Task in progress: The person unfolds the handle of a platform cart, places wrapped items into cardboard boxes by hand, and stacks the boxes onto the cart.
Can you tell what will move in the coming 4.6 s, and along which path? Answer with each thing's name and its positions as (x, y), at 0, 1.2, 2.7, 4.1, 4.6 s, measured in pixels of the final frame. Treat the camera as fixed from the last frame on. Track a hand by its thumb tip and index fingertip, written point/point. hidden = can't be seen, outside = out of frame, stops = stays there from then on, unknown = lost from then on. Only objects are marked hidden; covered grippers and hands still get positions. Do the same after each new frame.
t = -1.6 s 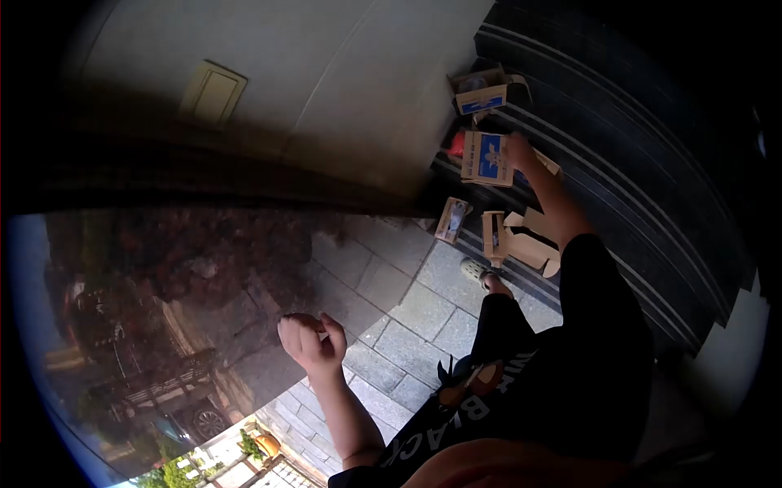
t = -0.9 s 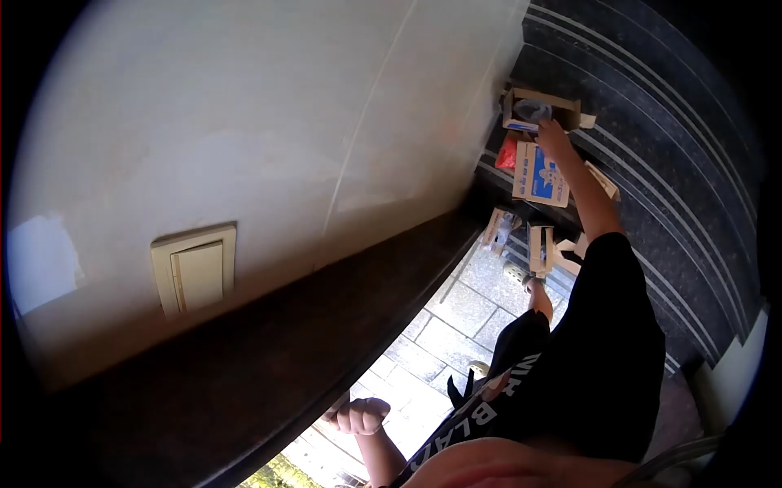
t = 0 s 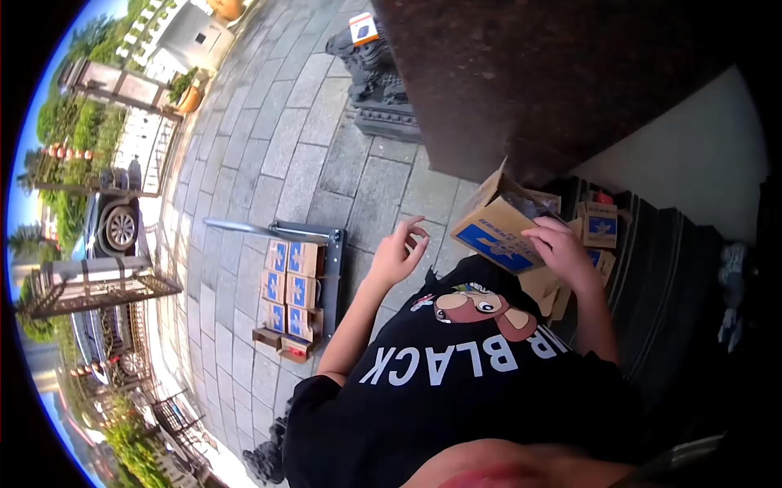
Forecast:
cardboard box with blue label and gray wrapped item: (503, 226) (224, 318) (256, 267) (276, 262) (276, 262)
left hand: (424, 243)/(420, 221) (259, 341)/(255, 342) (300, 350)/(305, 350) (363, 331)/(369, 325) (396, 324)/(400, 318)
right hand: (534, 239)/(529, 231) (234, 307)/(233, 310) (267, 271)/(260, 266) (411, 391)/(411, 392) (464, 378)/(463, 376)

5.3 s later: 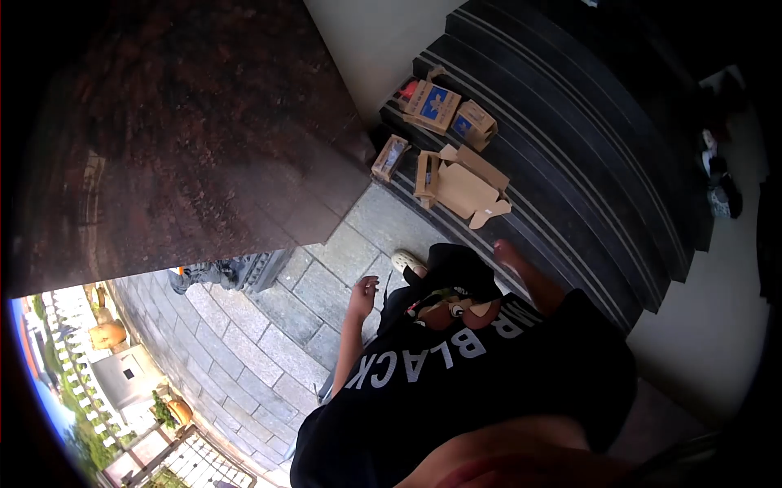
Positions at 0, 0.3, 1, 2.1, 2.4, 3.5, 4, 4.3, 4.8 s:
cardboard box with blue label and red wrapped item: (431, 105) (431, 105) (432, 104) (375, 166) (355, 350) (402, 459) (395, 447) (378, 446) (380, 430)
left hand: (373, 283)/(376, 277) (349, 279)/(352, 274) (336, 208)/(331, 195) (352, 247)/(333, 232) (382, 389)/(362, 384) (417, 463)/(412, 463) (404, 452)/(398, 451) (397, 448)/(387, 450) (397, 431)/(399, 436)
right hand: (490, 248)/(492, 249) (446, 166)/(450, 167) (406, 109)/(404, 108) (421, 190)/(419, 187) (408, 342)/(406, 350) (361, 436)/(356, 434) (370, 441)/(366, 437) (369, 433)/(365, 429) (364, 421)/(361, 418)

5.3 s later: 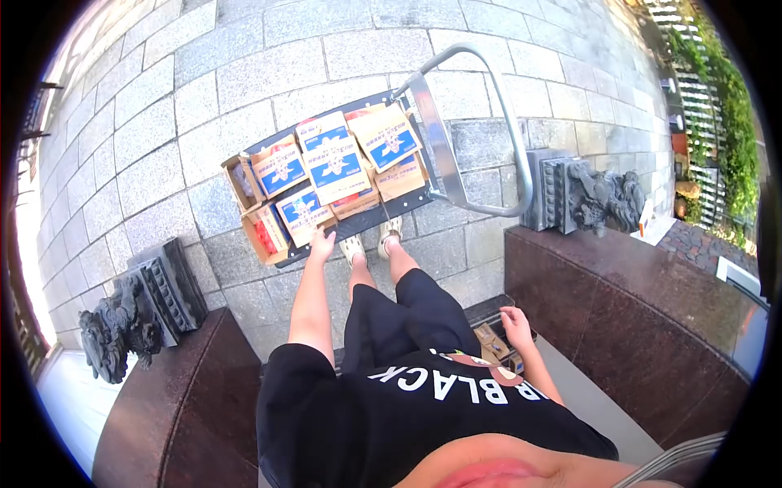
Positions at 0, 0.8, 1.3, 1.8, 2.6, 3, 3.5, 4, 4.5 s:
cardboard box with blue label and red wrapped item: (496, 385) (496, 385) (496, 385) (496, 385) (496, 385) (494, 384) (544, 407) (574, 395) (506, 445)
left hand: (334, 232)/(319, 223) (466, 302)/(466, 283) (528, 366)/(528, 358) (544, 356)/(541, 352) (545, 338)/(541, 335) (546, 341)/(542, 338) (555, 380)/(560, 376) (582, 396)/(586, 392) (498, 459)/(497, 455)
right hand: (502, 316)/(502, 311) (495, 391)/(495, 388) (489, 431)/(489, 428) (492, 416)/(493, 416) (495, 391)/(495, 390) (486, 387)/(487, 385) (536, 420)/(536, 418) (576, 403)/(576, 399) (531, 446)/(547, 433)

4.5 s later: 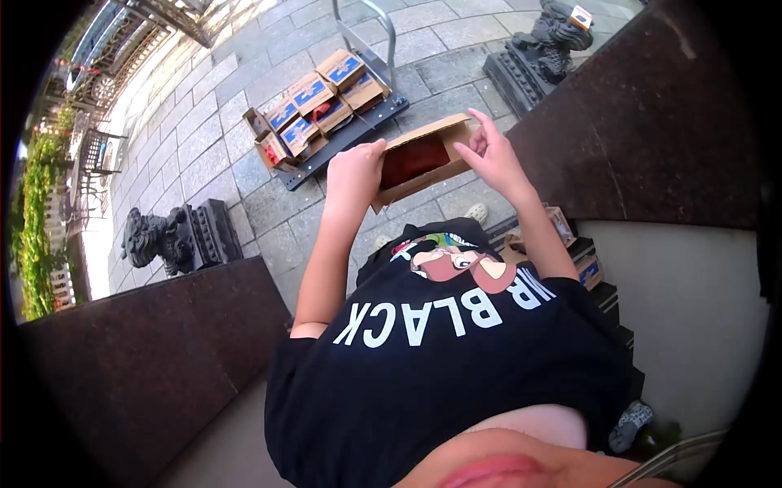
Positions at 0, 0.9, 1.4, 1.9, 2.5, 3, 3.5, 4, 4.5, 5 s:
cardboard box with blue label and red wrapped item: (419, 160) (214, 206) (209, 119) (211, 117) (252, 108) (269, 112) stops
left hand: (382, 154)/(381, 149) (197, 221)/(199, 217) (197, 140)/(199, 133) (206, 142)/(205, 130) (242, 140)/(238, 128) (245, 151)/(241, 151) (257, 146)/(253, 152) (259, 145)/(257, 150) (252, 159)/(250, 162) (241, 186)/(242, 190)
right hand: (461, 143)/(470, 109) (223, 210)/(217, 211) (205, 147)/(201, 147) (230, 97)/(244, 115) (271, 112)/(273, 116) (284, 114)/(286, 118) (285, 112)/(287, 116) (294, 120)/(298, 127) (327, 133)/(329, 136) (340, 157)/(339, 161)

